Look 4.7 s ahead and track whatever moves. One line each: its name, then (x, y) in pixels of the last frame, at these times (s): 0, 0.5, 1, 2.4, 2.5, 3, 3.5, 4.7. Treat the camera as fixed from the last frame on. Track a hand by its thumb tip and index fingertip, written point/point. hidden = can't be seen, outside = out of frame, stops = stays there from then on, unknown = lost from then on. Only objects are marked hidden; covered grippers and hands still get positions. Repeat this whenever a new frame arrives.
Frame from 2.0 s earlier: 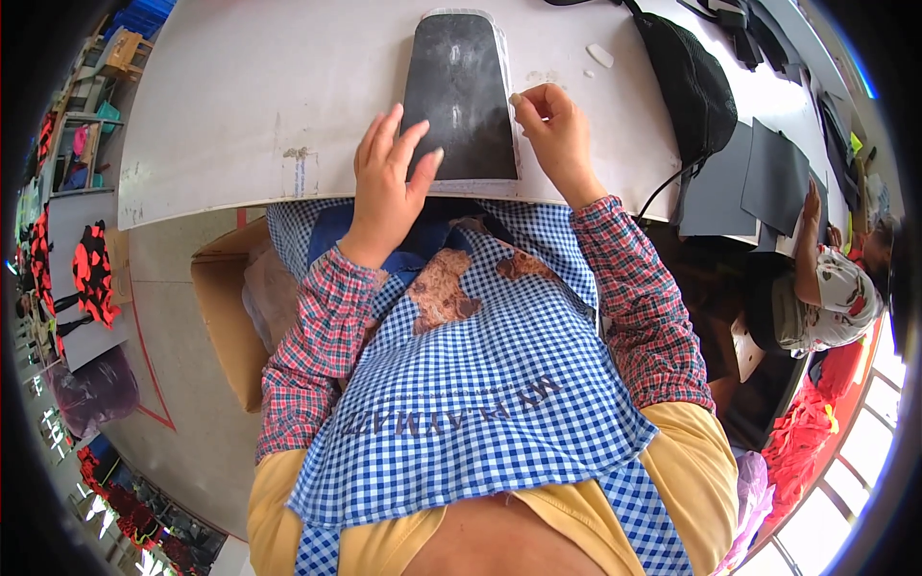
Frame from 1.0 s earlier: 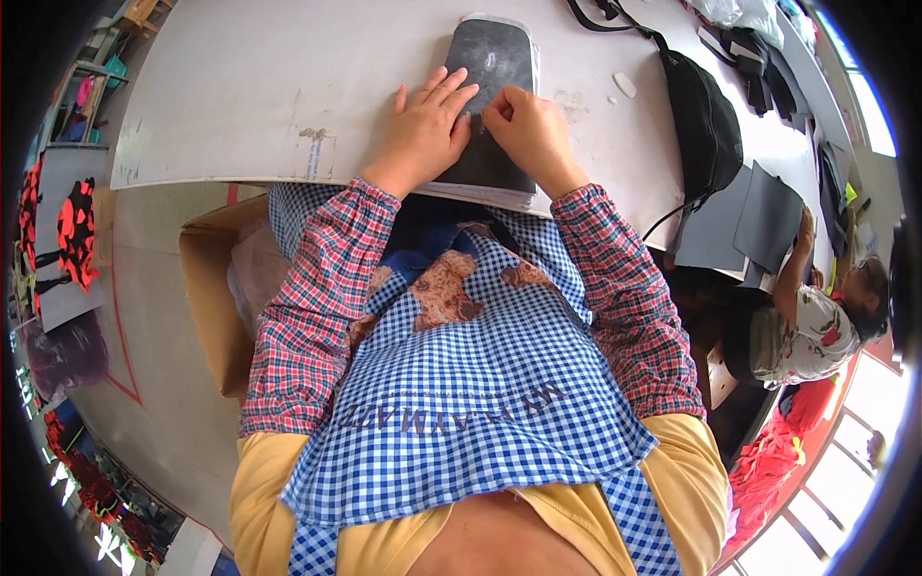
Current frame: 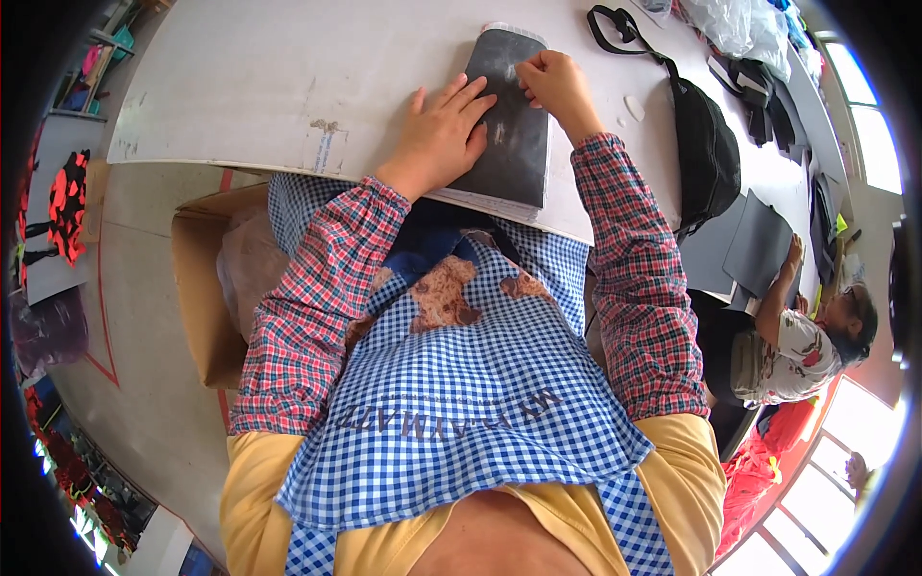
dark gray slotted template: (503, 112) (503, 112) (503, 112) (606, 131) (604, 135) (518, 161) (537, 144) (556, 139)
small white chalk piece: (516, 69) (513, 70) hidden hidden (614, 142) (542, 160) (562, 148) hidden
translucent gray striped fabric piece: hidden hidden hidden (504, 117) (506, 115) (500, 106) (488, 110) (257, 276)
left hand: (478, 128)/(490, 97) (480, 127)/(491, 98) (481, 128)/(492, 99) (481, 160)/(478, 136) (479, 155)/(477, 136) (481, 143)/(475, 138) (499, 181)/(496, 162) (277, 277)/(274, 277)
right hand: (520, 68)/(522, 77) (510, 66)/(519, 72) (532, 74)/(538, 79) (625, 138)/(613, 134) (620, 146)/(607, 141) (553, 160)/(532, 156) (570, 149)/(553, 148) (584, 155)/(566, 149)

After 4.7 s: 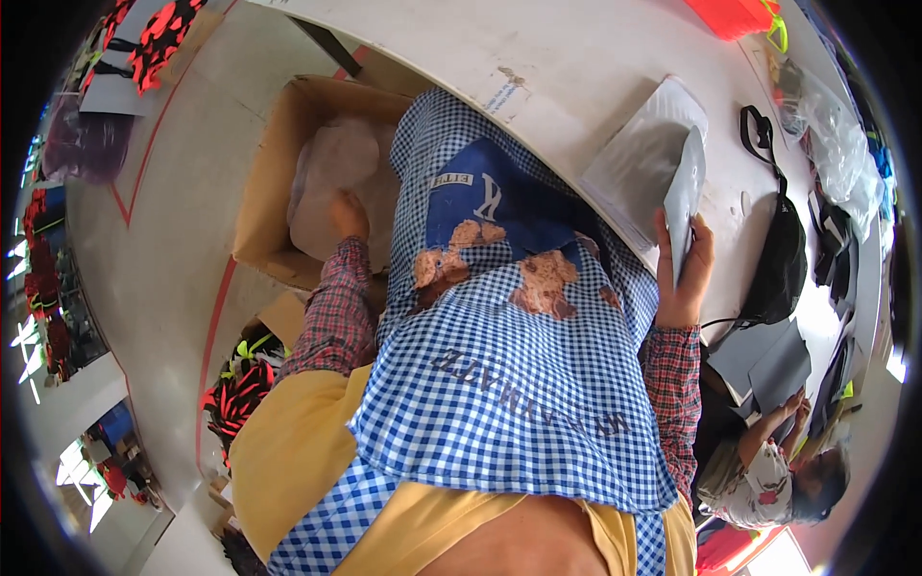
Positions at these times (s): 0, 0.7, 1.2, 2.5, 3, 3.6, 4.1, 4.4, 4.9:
dark gray slotted template: (684, 199) (678, 174) (666, 154) stops
small white chalk piece: hidden (693, 186) (670, 172) (675, 182) (674, 182) (657, 170) (648, 167) (642, 166) (674, 120)
translucent gray striped fabric piece: (334, 180) (349, 165) stops
left hand: (352, 191)/(348, 189) (465, 80)/(468, 66) (608, 208)/(627, 164) (599, 202)/(616, 173) (604, 199)/(622, 170) (620, 155)/(644, 135) (622, 159)/(641, 138) stops
right hand: (698, 223)/(685, 211) (697, 191)/(693, 195) (675, 175)/(675, 179) (675, 186)/(677, 186) (676, 185)/(678, 185) (662, 171)/(660, 177) (648, 163)/(652, 170) (648, 162)/(653, 169) (675, 118)/(675, 128)

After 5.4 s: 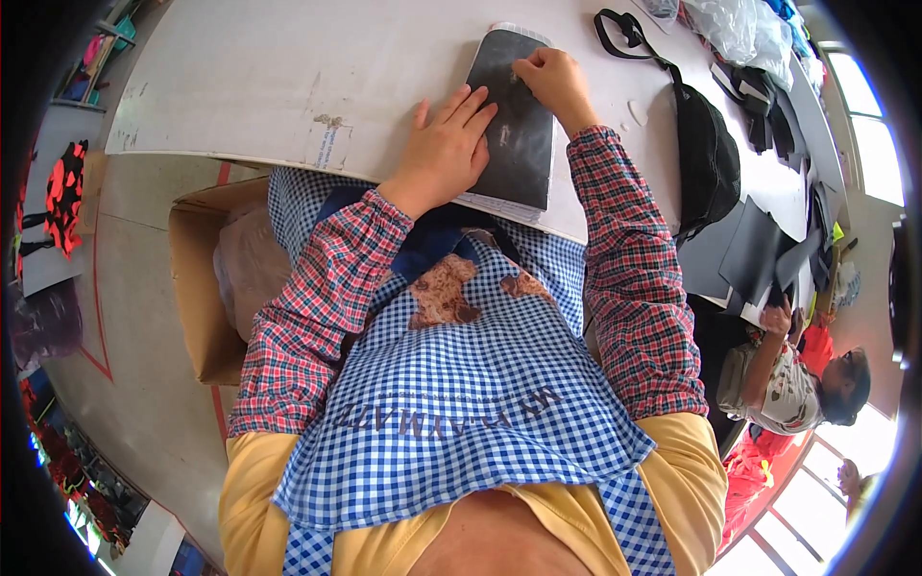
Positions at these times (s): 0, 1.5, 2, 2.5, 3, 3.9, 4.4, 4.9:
dark gray slotted template: (509, 112) (509, 112) (510, 109) (561, 113) (600, 154) (552, 148) (545, 131) (539, 132)
small white chalk piece: (514, 69) hidden (532, 117) (570, 113) (602, 159) (572, 159) (557, 146) (558, 150)
translucent gray striped fabric piece: hidden hidden hidden (498, 135) (504, 119) (497, 106) (493, 105) (282, 140)
right hand: (512, 65)/(524, 72) (541, 120)/(547, 122) (537, 118)/(538, 123) (572, 115)/(566, 119) (607, 163)/(594, 160) (578, 162)/(565, 158) (568, 149)/(554, 145) (568, 153)/(556, 152)

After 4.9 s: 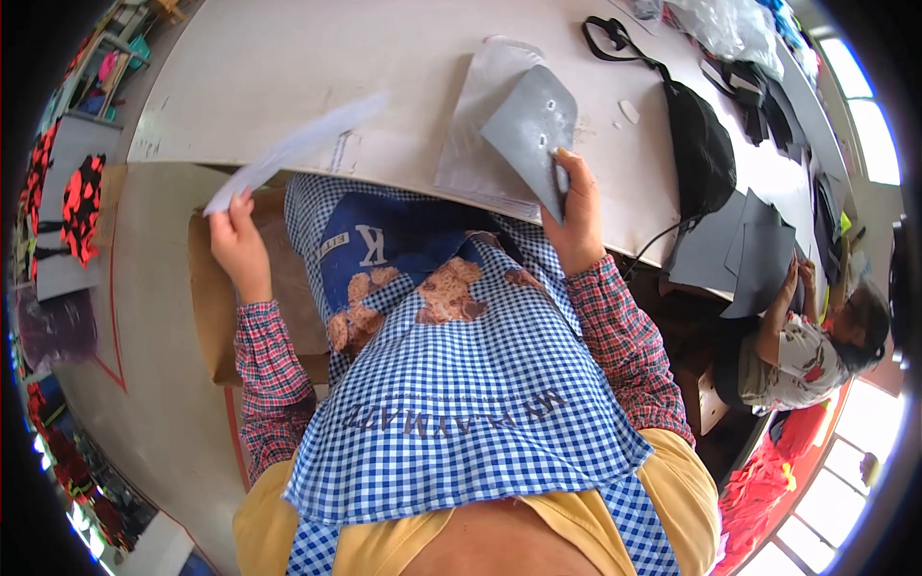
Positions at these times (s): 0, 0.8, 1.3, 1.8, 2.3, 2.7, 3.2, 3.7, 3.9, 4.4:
dark gray slotted template: (534, 132) (546, 132) (563, 143) (585, 148) (524, 112) (501, 115) stops
small white chalk piece: (556, 151) hidden hidden (610, 168) (543, 129) (539, 133) (539, 138) (539, 138) (540, 138) (530, 133)
translucent gray striped fabric piece: (292, 148) (277, 278) (259, 262) stops
left hand: (239, 200)/(239, 193) (302, 278)/(296, 277) (461, 133)/(439, 86) (468, 134)/(461, 90) (473, 122)/(471, 117) (452, 134)/(444, 128) (450, 138)/(439, 121) (449, 139)/(439, 122) (448, 142)/(436, 118) (471, 135)/(479, 107)
right hand: (565, 153)/(554, 154) (562, 180)/(563, 163) (587, 168)/(583, 165) (615, 169)/(611, 175) (549, 133)/(548, 140) (543, 133)/(545, 139) (543, 140)/(544, 144) (543, 140)/(544, 144) (545, 141)/(545, 143) (534, 133)/(533, 141)

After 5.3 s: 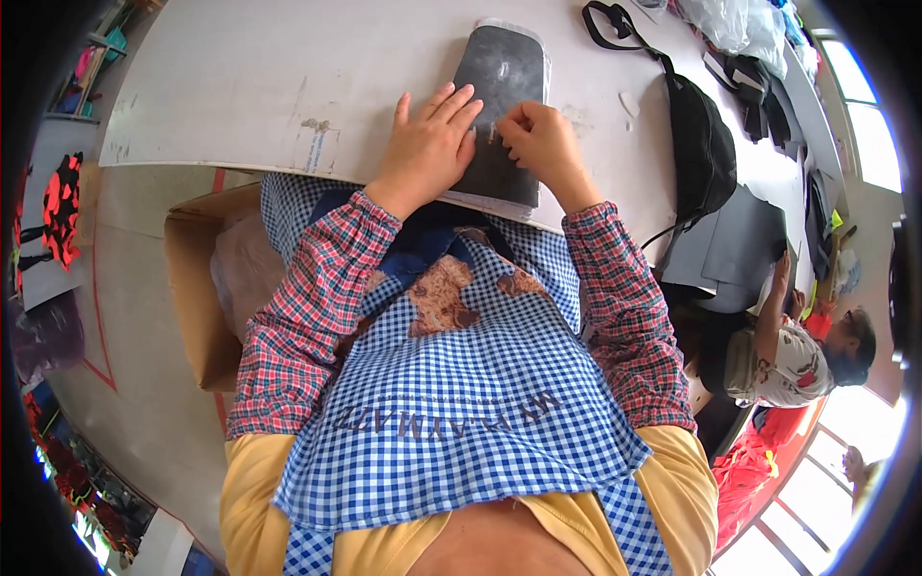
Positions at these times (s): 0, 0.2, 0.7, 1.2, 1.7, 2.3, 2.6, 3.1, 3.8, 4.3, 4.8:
dark gray slotted template: (498, 104) (498, 104) (498, 104) (498, 104) (498, 104) (498, 104) (500, 105) (580, 115) (523, 165) (523, 159) (531, 150)
small white chalk piece: (494, 130) (495, 131) (512, 75) (505, 74) (510, 72) (526, 100) (514, 110) (600, 121) (545, 166) (541, 164) (551, 156)
right hand: (500, 128)/(506, 134) (500, 123)/(508, 128) (513, 77)/(516, 83) (507, 70)/(514, 76) (516, 70)/(523, 78) (531, 101)/(535, 106) (524, 108)/(524, 114) (603, 122)/(596, 126) (557, 166)/(540, 166) (549, 165)/(532, 159) (563, 158)/(549, 156)

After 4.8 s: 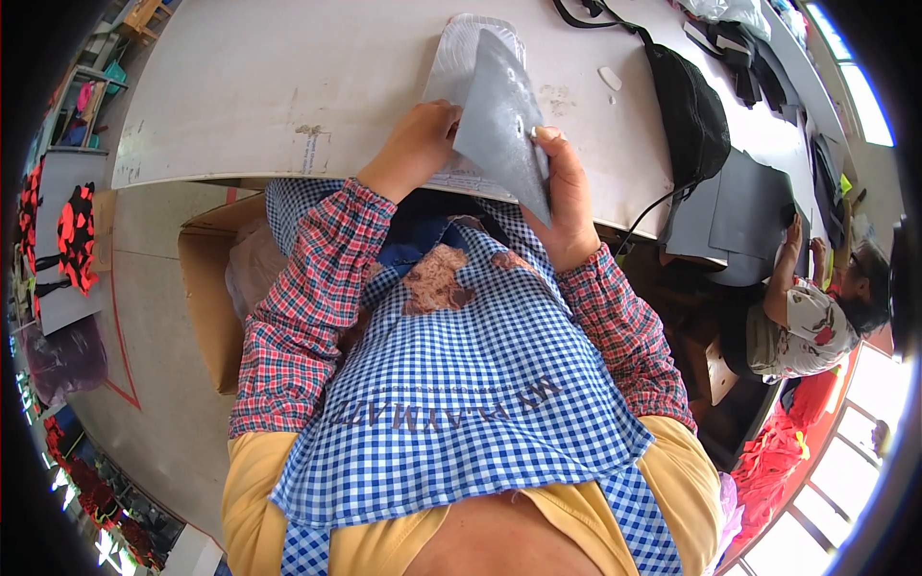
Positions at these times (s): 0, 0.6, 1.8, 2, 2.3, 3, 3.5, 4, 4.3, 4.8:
dark gray slotted template: (506, 124) (515, 115) (532, 112) (535, 114) (522, 123) (476, 97) stops
small white chalk piece: (533, 132) (540, 128) hidden hidden hidden (502, 111) (518, 109) stops
translucent gray striped fabric piece: (458, 89) (457, 92) (256, 297) (260, 279) stops
left hand: (463, 131)/(462, 126) (483, 167)/(485, 143) (301, 292)/(297, 293) (328, 298)/(319, 297) (257, 241)/(256, 239) (455, 177)/(451, 131) (452, 177)/(447, 139) (451, 178)/(447, 143) (448, 176)/(449, 141) (450, 134)/(436, 98)
right hand: (544, 133)/(531, 133) (551, 129)/(539, 130) (554, 156)/(549, 139) (559, 150)/(554, 139) (564, 129)/(557, 136) (505, 114)/(507, 120) (520, 109)/(524, 113) stops

